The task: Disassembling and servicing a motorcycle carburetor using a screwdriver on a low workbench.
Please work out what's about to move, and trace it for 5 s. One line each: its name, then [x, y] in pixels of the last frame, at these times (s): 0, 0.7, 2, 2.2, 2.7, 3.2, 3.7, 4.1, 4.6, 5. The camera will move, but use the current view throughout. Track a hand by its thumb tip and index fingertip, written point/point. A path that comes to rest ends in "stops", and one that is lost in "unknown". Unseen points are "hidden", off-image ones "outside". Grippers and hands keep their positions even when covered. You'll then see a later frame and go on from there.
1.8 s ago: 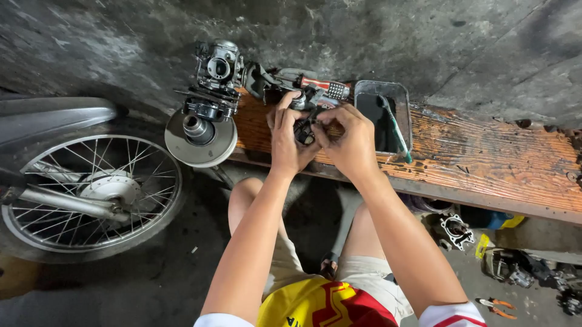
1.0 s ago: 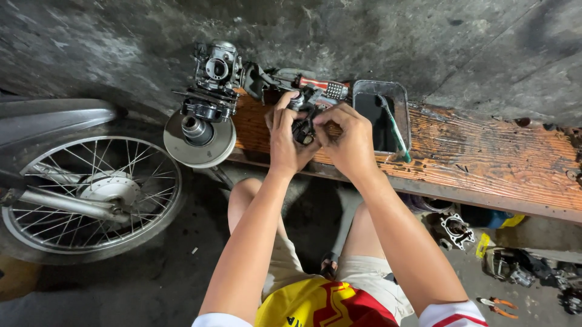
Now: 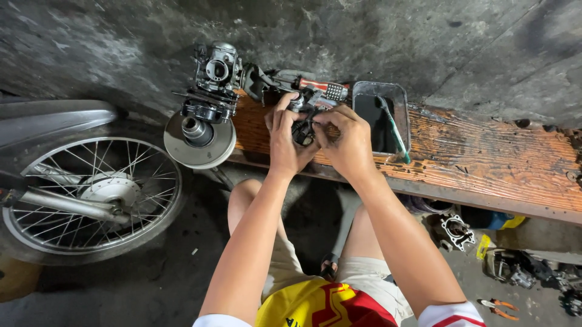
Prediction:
grey metal carburetor body: [305, 115] [303, 114] [295, 118] [293, 120] [299, 121] stops
screwdriver with stars-and-stripes handle: [319, 87] [319, 87] [353, 98] [368, 146] [359, 173] [352, 174] [353, 174] [354, 173] [347, 169] [355, 162]
round metal carburetor cap: [306, 134] [315, 123] [302, 130] [302, 134] [308, 135] stops
left hand: [319, 133]/[305, 121] [323, 133]/[304, 119] [310, 140]/[294, 105] [309, 145]/[286, 101] [314, 147]/[295, 112] stops
right hand: [317, 126]/[316, 122] [343, 146]/[343, 139] [356, 114]/[377, 103] [371, 161]/[389, 150] [362, 191]/[368, 170] [356, 192]/[362, 172] [358, 192]/[361, 172] [357, 190]/[361, 171] [354, 176]/[352, 184] [356, 172]/[357, 168]

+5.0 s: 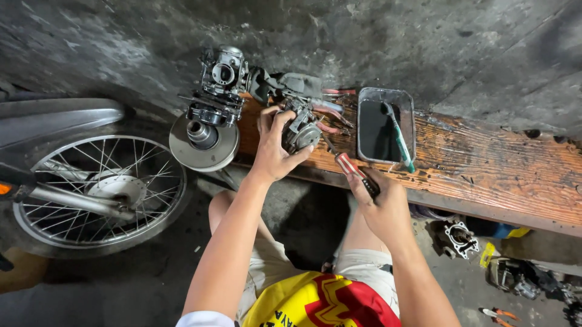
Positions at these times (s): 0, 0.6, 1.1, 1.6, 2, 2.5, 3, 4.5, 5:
screwdriver with stars-and-stripes handle: [351, 169] [355, 170] [359, 168] [362, 163] [362, 165] [366, 159] [362, 165] [355, 162] [345, 171]
right hand: [353, 179]/[354, 174] [346, 177]/[348, 160] [355, 175]/[356, 164] [357, 169]/[376, 141] [355, 175]/[386, 138] [383, 167]/[397, 141] [360, 177]/[399, 139] [384, 163]/[386, 142] [357, 165]/[366, 154]

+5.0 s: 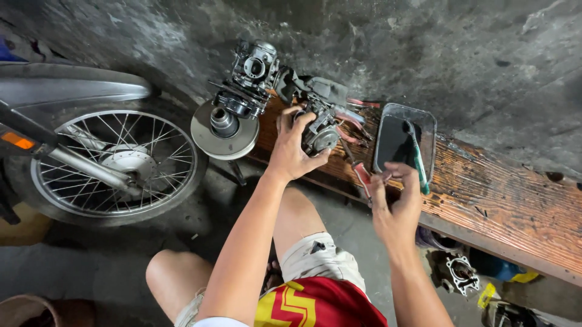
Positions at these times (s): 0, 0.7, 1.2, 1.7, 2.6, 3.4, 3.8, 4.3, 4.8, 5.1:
screwdriver with stars-and-stripes handle: [366, 180] [387, 171] [390, 173] [388, 170] [388, 171] [369, 101] [355, 93] [355, 104] stops
right hand: [379, 176]/[389, 167] [383, 179]/[418, 162] [398, 186]/[415, 166] [402, 177]/[414, 160] [399, 175]/[414, 161] [381, 99]/[381, 94] [356, 105]/[360, 88] [358, 108]/[361, 106] [348, 140]/[345, 146] [348, 141]/[344, 148]

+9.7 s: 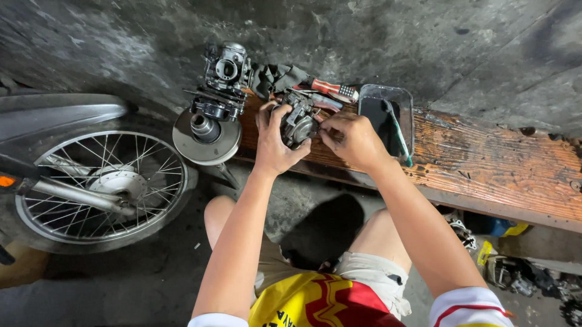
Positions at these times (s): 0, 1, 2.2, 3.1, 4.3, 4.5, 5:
round metal carburetor cap: [304, 130] [304, 130] [318, 141] [365, 132] [370, 117] stops
carburetor slide with diaphragm and spring: hidden hidden [304, 129] [305, 129] [302, 136] [312, 145] [392, 110]
left hand: [311, 143]/[293, 110] [311, 144]/[291, 111] [298, 131]/[290, 105] [303, 135]/[290, 106] [290, 133]/[290, 108] stops
right hand: [321, 132]/[322, 129] [333, 146]/[335, 140] [312, 151]/[323, 127] [338, 134]/[348, 117] [301, 156]/[299, 134] [298, 150]/[307, 139] [389, 123]/[394, 118]

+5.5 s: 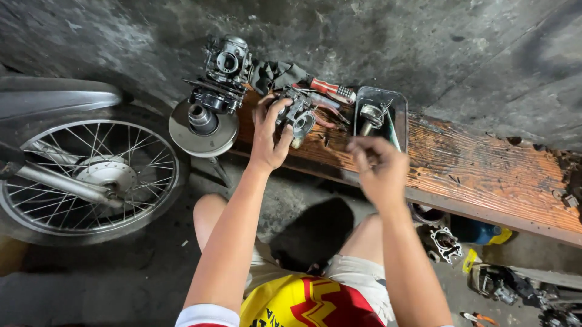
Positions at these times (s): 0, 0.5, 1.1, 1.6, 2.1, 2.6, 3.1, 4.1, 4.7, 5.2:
left hand: [292, 127]/[292, 101] [308, 121]/[283, 85] [310, 119]/[292, 85] [323, 128]/[279, 82] [311, 141]/[287, 108] [310, 140]/[288, 108] [308, 139]/[288, 109] [306, 141]/[284, 109] [312, 140]/[283, 109] [312, 141]/[287, 112]
right hand: [355, 147]/[352, 145] [323, 165]/[332, 176] [326, 164]/[334, 176] [328, 166]/[334, 175] [326, 167]/[333, 174] [327, 164]/[333, 174] stops

